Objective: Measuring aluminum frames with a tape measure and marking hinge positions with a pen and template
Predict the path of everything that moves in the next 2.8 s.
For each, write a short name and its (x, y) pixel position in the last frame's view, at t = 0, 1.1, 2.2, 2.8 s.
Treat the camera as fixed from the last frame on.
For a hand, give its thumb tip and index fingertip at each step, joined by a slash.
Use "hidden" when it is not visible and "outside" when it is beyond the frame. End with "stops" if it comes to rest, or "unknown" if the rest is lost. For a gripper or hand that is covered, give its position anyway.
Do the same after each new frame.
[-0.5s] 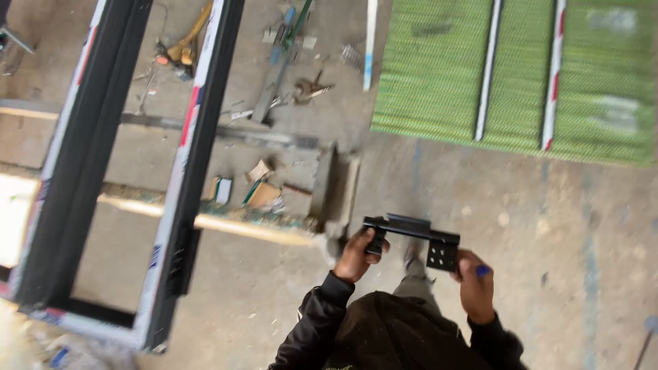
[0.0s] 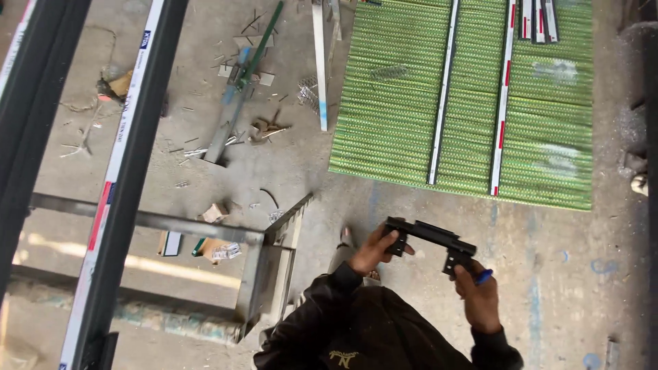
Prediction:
black metal hinge template: (432, 238) outside outside outside
blue marker pen: (483, 276) outside outside outside
left hand: (396, 232)/(406, 226) outside outside outside
right hand: (457, 267)/(454, 262) outside outside outside

